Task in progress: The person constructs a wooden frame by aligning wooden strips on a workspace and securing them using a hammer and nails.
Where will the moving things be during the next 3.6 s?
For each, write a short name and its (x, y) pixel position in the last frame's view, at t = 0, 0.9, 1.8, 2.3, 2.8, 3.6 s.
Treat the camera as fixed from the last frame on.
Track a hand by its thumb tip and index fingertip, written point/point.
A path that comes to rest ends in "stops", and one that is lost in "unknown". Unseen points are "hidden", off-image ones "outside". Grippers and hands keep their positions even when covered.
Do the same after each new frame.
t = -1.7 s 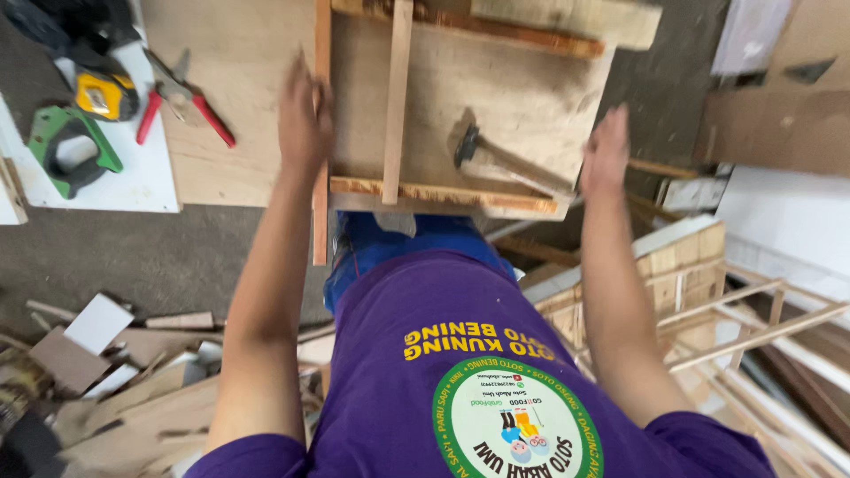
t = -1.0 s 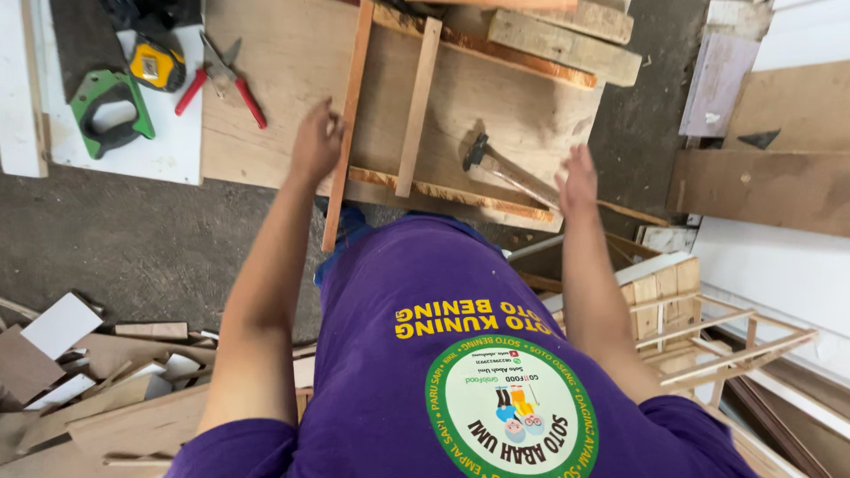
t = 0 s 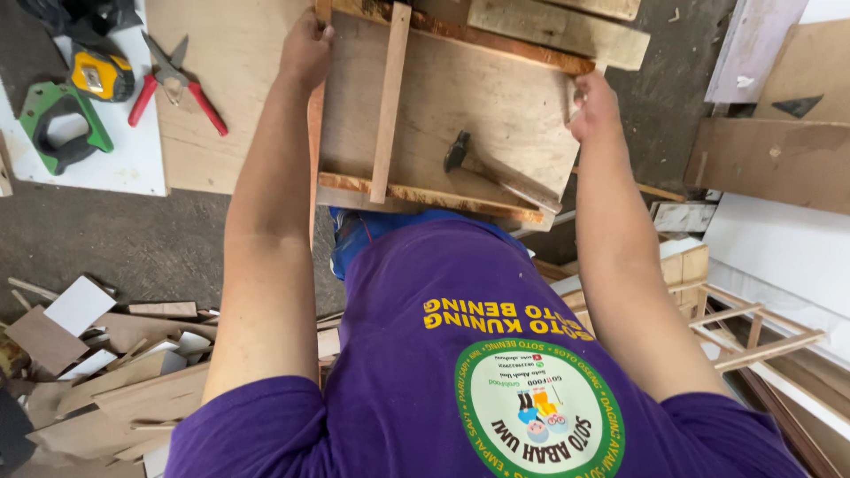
frame of wooden strips: (438, 117) (446, 118) (395, 126) (397, 132) (392, 131) (386, 127)
left hand: (330, 28)/(326, 22) (309, 100)/(301, 95) (280, 156)/(275, 132) (276, 155)/(273, 133) (265, 151)/(262, 139) (262, 144)/(256, 141)
right hand: (583, 77)/(582, 74) (594, 166)/(602, 151) (467, 219)/(464, 209) (499, 217)/(511, 206) (494, 221)/(506, 209) (493, 223)/(510, 205)

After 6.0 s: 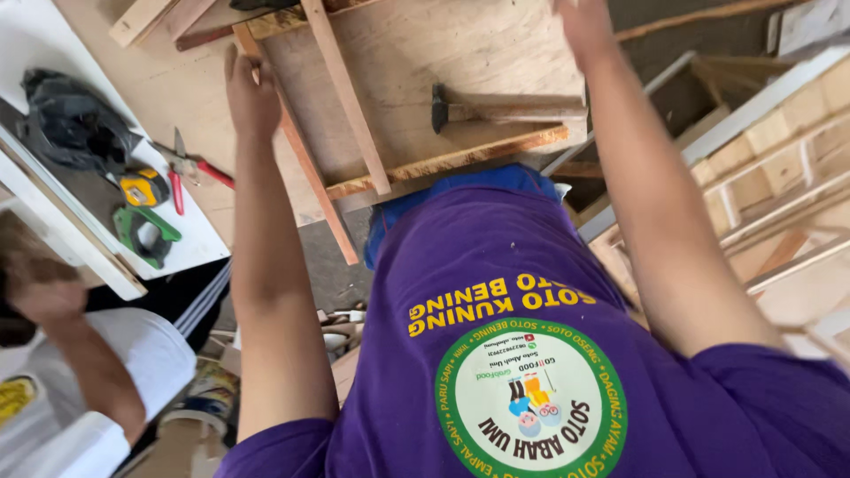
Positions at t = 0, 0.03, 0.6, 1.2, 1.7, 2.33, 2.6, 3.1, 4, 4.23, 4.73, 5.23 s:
hammer with wooden handle: (502, 113) (502, 113) (503, 127) (516, 152) (531, 255) (570, 272) (590, 269) (635, 231) (609, 56) (615, 32) (614, 27) (651, 74)
left hand: (267, 67)/(264, 64) (270, 79)/(266, 75) (383, 244)/(380, 243) (361, 292)/(355, 291) (373, 315)/(369, 314) (422, 307)/(416, 303) (400, 291)/(394, 288) (310, 233)/(304, 231) (286, 41)/(281, 43) (280, 43)/(276, 44) (286, 48)/(282, 44) unknown
right hand: (550, 18)/outside (548, 34)/outside (522, 149)/(519, 126) (534, 193)/(532, 179) (517, 291)/(517, 282) (567, 310)/(566, 301) (593, 304)/(589, 296) (629, 268)/(626, 247) (592, 66)/(609, 26) (597, 35)/outside (595, 31)/outside (630, 68)/(644, 34)

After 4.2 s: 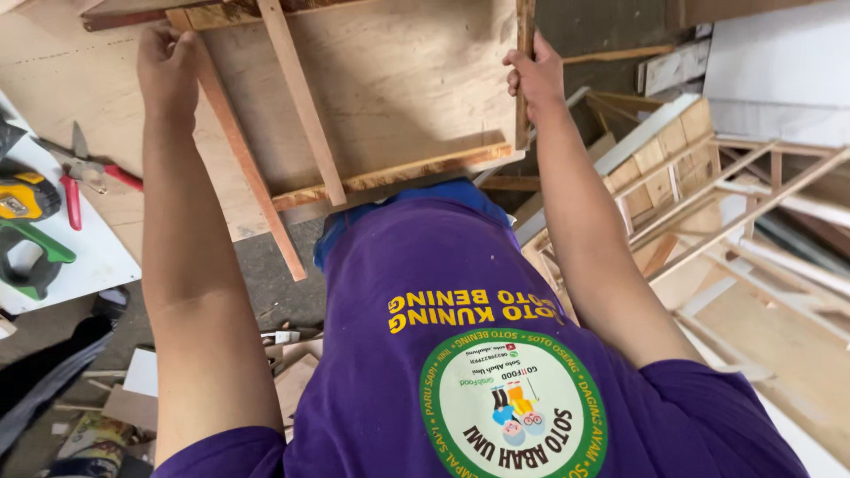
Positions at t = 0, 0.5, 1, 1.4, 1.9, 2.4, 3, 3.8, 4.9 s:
hammer with wooden handle: (525, 56) (522, 50) (554, 96) (538, 230) (516, 309) (567, 269) (540, 248) (536, 299) hidden
right hand: (510, 55)/(522, 23) (508, 51)/(517, 17) (540, 85)/(548, 56) (526, 241)/(535, 213) (507, 325)/(514, 295) (553, 273)/(564, 248) (529, 250)/(534, 225) (524, 305)/(533, 283) (544, 297)/(543, 278)

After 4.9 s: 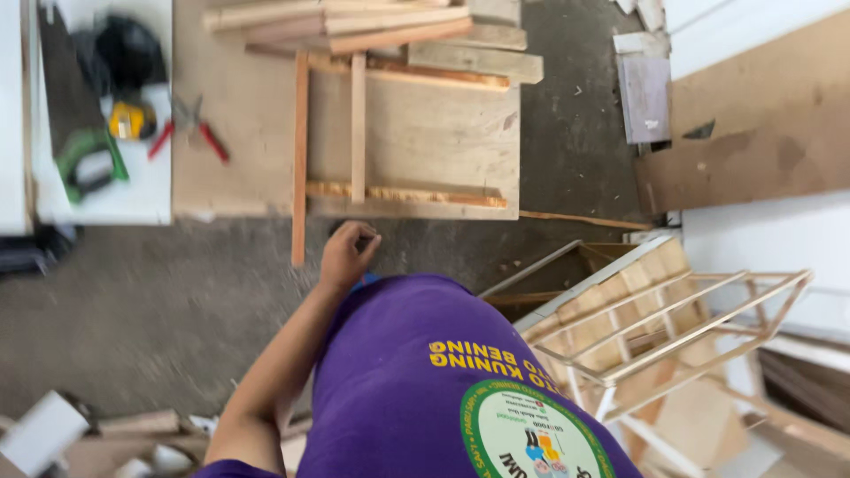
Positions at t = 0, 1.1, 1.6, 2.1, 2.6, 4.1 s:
hammer with wooden handle: hidden hidden (437, 343) (445, 326) (444, 234) (425, 196)
left hand: (377, 239)/(368, 237) (395, 256)/(390, 254) (366, 197)/(363, 194) (341, 177)/(335, 172) (336, 190)/(337, 180) (334, 197)/(335, 201)
right hand: (497, 316)/(498, 304) (500, 335)/(502, 323) (430, 354)/(439, 337) (426, 332)/(430, 329) (438, 236)/(446, 230) (432, 192)/(433, 191)

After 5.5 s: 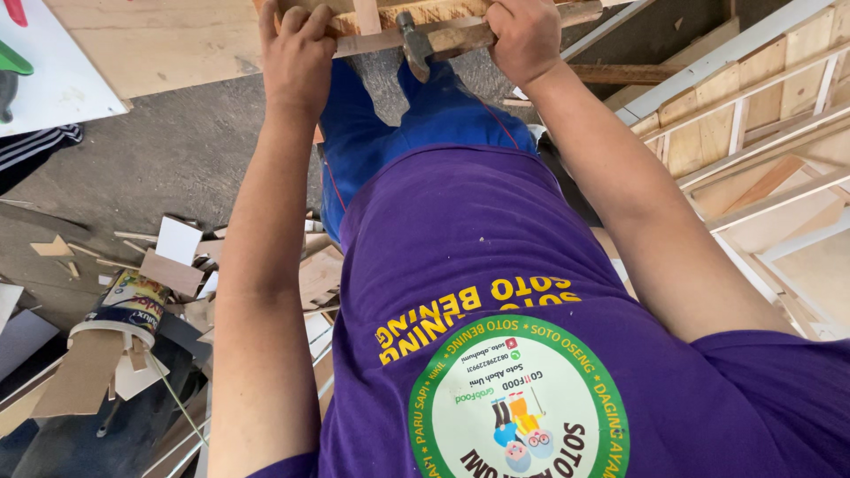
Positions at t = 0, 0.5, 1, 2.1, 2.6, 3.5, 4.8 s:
hammer with wooden handle: (478, 35) (497, 43) (556, 128) (586, 158) (581, 161) (580, 155) (473, 108)
left hand: (321, 47)/(326, 51) (317, 60)/(321, 68) (343, 159)/(339, 153) (343, 67)/(338, 61) (345, 68)/(341, 66) (352, 69)/(339, 72) (353, 65)/(338, 55)
right hand: (497, 27)/(497, 27) (504, 38)/(510, 31) (556, 134)/(565, 127) (567, 179)/(577, 177) (564, 179)/(575, 181) (574, 171)/(583, 175) (474, 140)/(472, 102)

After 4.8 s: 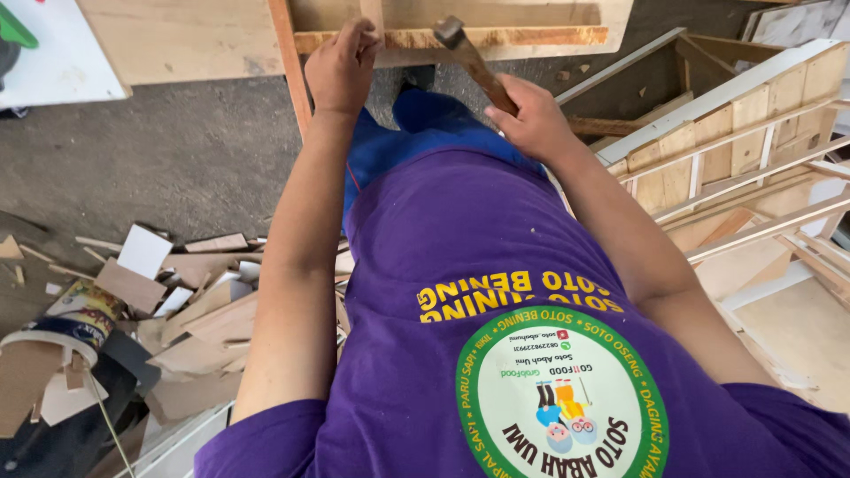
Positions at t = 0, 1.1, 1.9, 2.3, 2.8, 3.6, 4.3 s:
hammer with wooden handle: (489, 82) (473, 84) (429, 83) (424, 81) (431, 76) (430, 81) (504, 51)
right hand: (487, 112)/(487, 77) (472, 112)/(473, 74) (440, 112)/(437, 70) (442, 112)/(438, 74) (448, 105)/(443, 66) (445, 107)/(438, 70) (497, 86)/(498, 67)

